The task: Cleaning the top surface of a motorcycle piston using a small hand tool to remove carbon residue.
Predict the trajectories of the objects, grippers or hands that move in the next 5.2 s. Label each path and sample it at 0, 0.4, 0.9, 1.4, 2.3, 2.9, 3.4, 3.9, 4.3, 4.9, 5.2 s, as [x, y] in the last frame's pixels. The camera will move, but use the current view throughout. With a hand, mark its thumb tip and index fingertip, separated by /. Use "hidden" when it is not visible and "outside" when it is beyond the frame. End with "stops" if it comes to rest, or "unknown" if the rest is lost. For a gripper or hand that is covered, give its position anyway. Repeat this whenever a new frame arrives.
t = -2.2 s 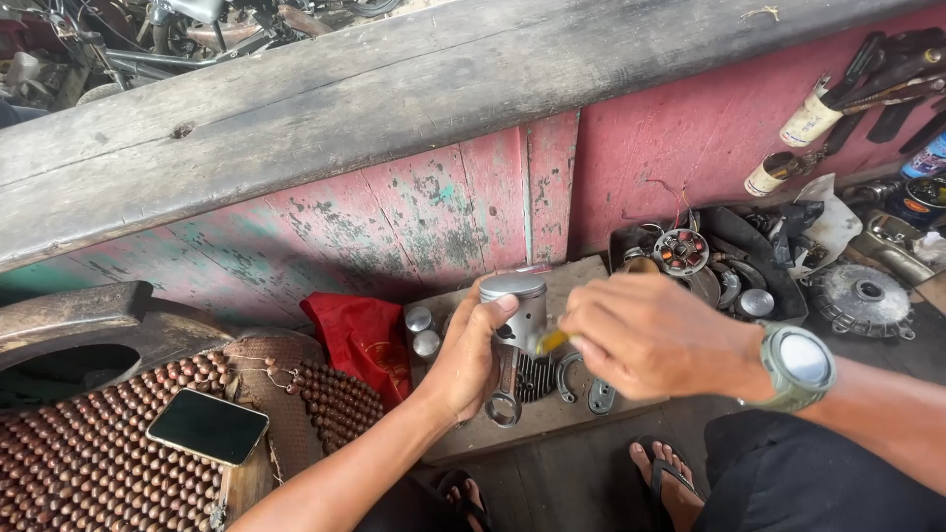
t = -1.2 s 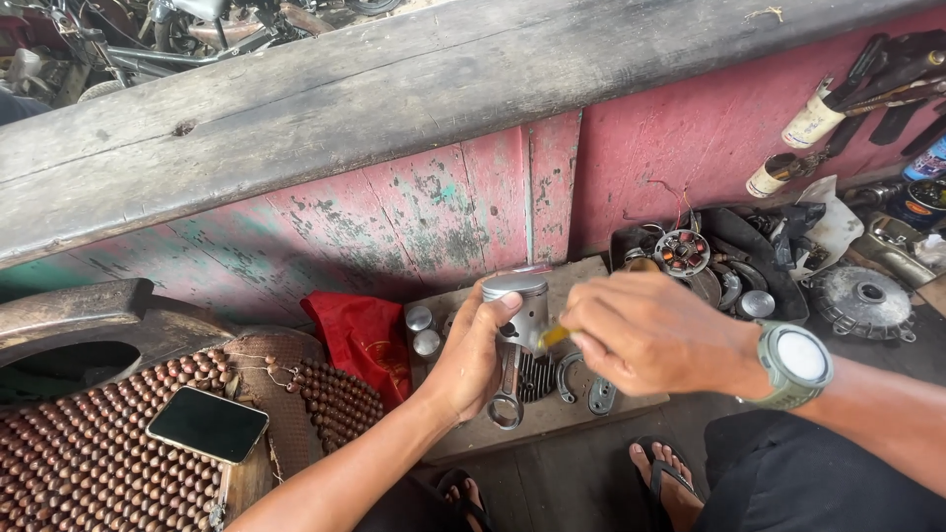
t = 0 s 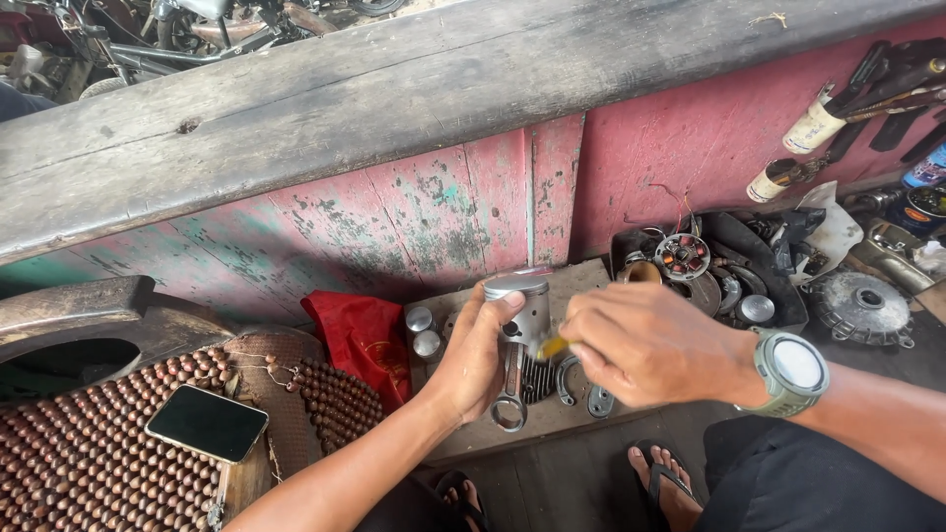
small yellow brush: [554, 347] [552, 351] [558, 326] [558, 340] [561, 350] [556, 353] [555, 341] [563, 316] [554, 354] stops
left hand: [514, 295]/[521, 289] [514, 290]/[520, 283] [518, 296]/[524, 287] [512, 295]/[519, 288] [509, 281]/[513, 285] [501, 283]/[520, 286] [506, 277]/[527, 284] [510, 274]/[533, 281] [501, 287]/[518, 293] stops
right hand: [575, 340]/[577, 355] [571, 344]/[575, 356] [580, 326]/[584, 339] [579, 338]/[584, 349] [583, 347]/[590, 361] [579, 351]/[586, 364] [578, 338]/[586, 354] [580, 321]/[592, 328] [577, 346]/[584, 356] stops

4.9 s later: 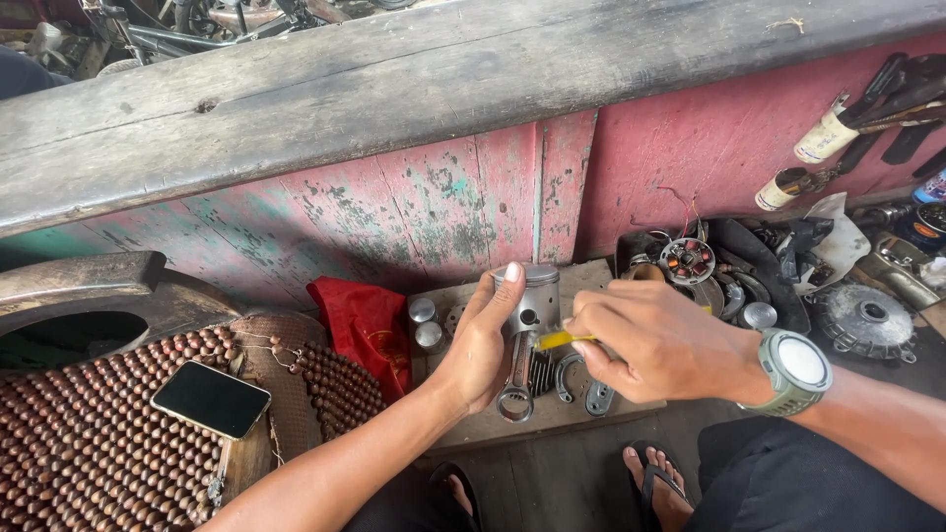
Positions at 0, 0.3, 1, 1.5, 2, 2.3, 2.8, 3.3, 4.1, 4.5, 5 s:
silver piston with connecting rod: [535, 309] [533, 310] [532, 309] [532, 329] [525, 332] [530, 343] [531, 345] [533, 353] stops
small yellow brush: [557, 340] [555, 343] [561, 333] [603, 325] [573, 339] [565, 337] [560, 348] [563, 341] [563, 349] [567, 342] [564, 353]
left hand: [505, 276]/[522, 284] [506, 270]/[525, 279] [501, 270]/[524, 280] [497, 286]/[534, 295] [483, 303]/[537, 305] [484, 308]/[545, 313] [484, 308]/[552, 324] stops
right hand: [581, 339]/[587, 349] [579, 341]/[581, 349] [582, 332]/[586, 341] [612, 332]/[606, 327] [584, 344]/[574, 343] [576, 343]/[569, 331] [573, 354]/[563, 344] [577, 340]/[568, 333] [578, 346]/[570, 344] [584, 339]/[574, 333] [576, 350]/[568, 342]

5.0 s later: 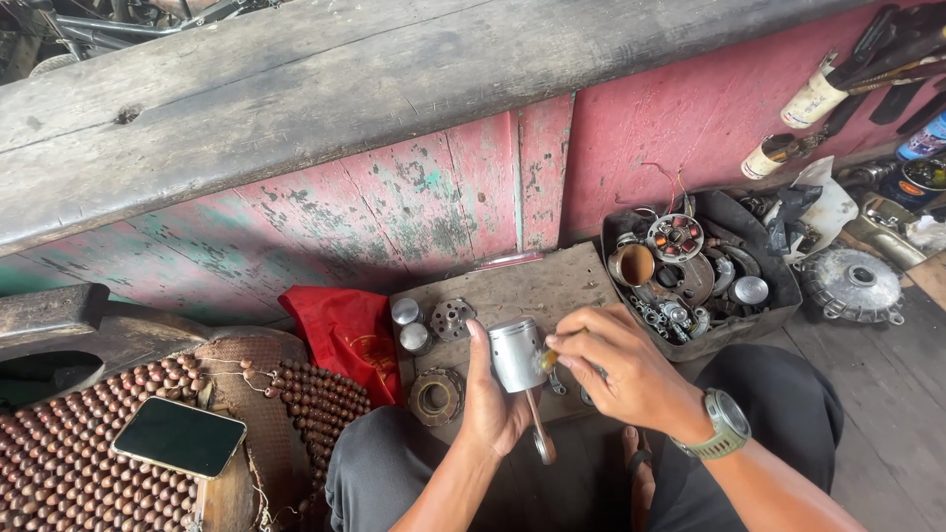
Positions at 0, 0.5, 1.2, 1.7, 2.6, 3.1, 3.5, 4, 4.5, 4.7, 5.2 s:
small yellow brush: [550, 359] [551, 356] [555, 347] [557, 353] [559, 345] [556, 348] [561, 344] [572, 329] [566, 332] [568, 328] [564, 335]
left hand: [465, 321]/[535, 331] [466, 321]/[537, 325] [478, 329]/[527, 321] [492, 333]/[529, 322] [486, 328]/[534, 310] [501, 333]/[528, 314] [510, 338]/[532, 325] [471, 330]/[533, 323] [481, 336]/[537, 328] [479, 336]/[538, 329] [482, 346]/[533, 322]
right hand: [563, 355]/[554, 348] [568, 351]/[559, 348] [571, 347]/[560, 341] [573, 352]/[562, 344] [575, 344]/[566, 335] [571, 346]/[564, 336] [576, 346]/[567, 335] [584, 333]/[576, 327] [578, 331]/[570, 325] [582, 328]/[574, 322] [578, 333]/[569, 330]

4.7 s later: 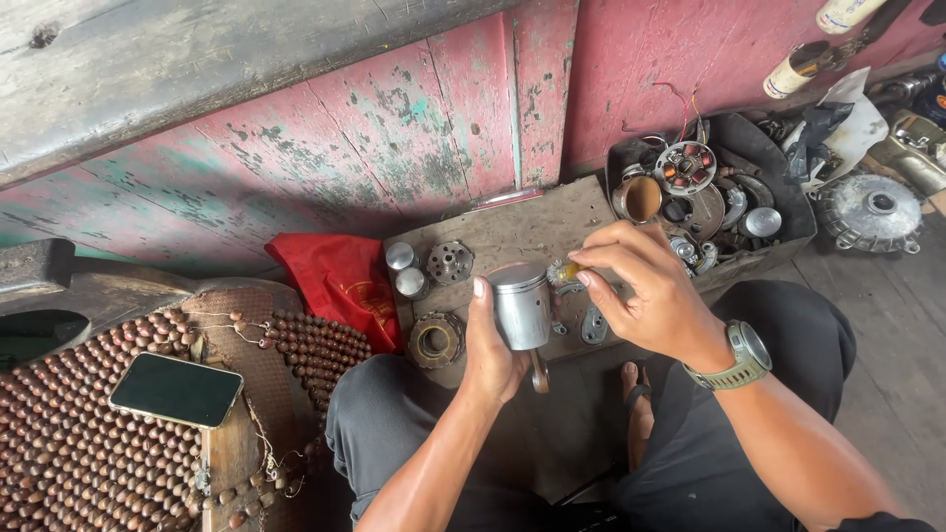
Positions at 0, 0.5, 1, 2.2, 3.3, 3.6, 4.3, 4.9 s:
left hand: [474, 281]/[537, 272] [477, 292]/[531, 265] [494, 298]/[533, 261] [498, 298]/[522, 258] [506, 302]/[526, 239] [514, 306]/[533, 247] [506, 295]/[535, 244] [510, 300]/[527, 241]
right hand: [584, 270]/[576, 264] [580, 276]/[571, 273] [581, 283]/[576, 287] [581, 277]/[577, 283] [589, 267]/[579, 262] [586, 271]/[578, 273] [592, 264]/[583, 265] [585, 276]/[578, 276]

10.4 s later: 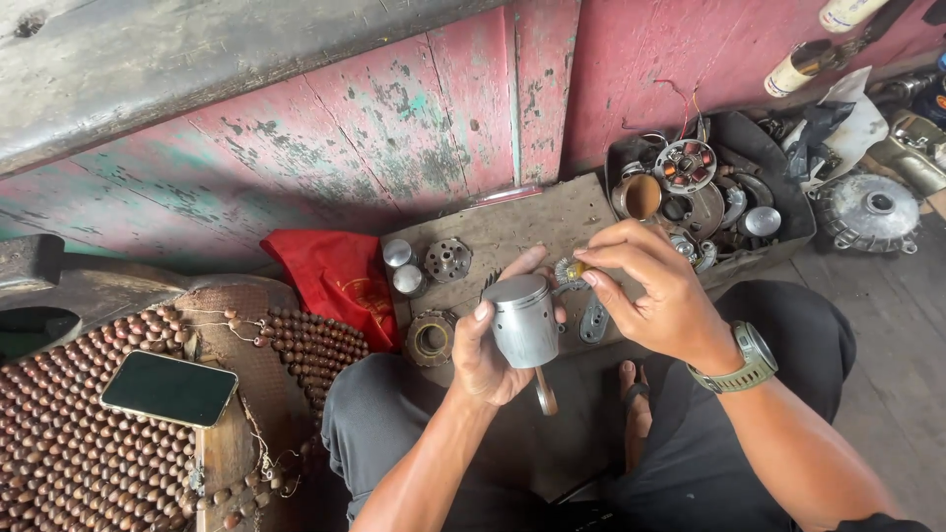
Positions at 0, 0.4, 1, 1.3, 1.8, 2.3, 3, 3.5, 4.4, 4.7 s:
small yellow brush: [576, 270] [574, 276] [574, 274] [577, 271] [569, 276] [566, 286] [571, 277] stops
right hand: [587, 270]/[578, 261] [585, 275]/[575, 266] [586, 271]/[574, 263] [588, 268]/[576, 260] [582, 273]/[572, 270] [578, 281]/[572, 288] [584, 271]/[578, 279] stops

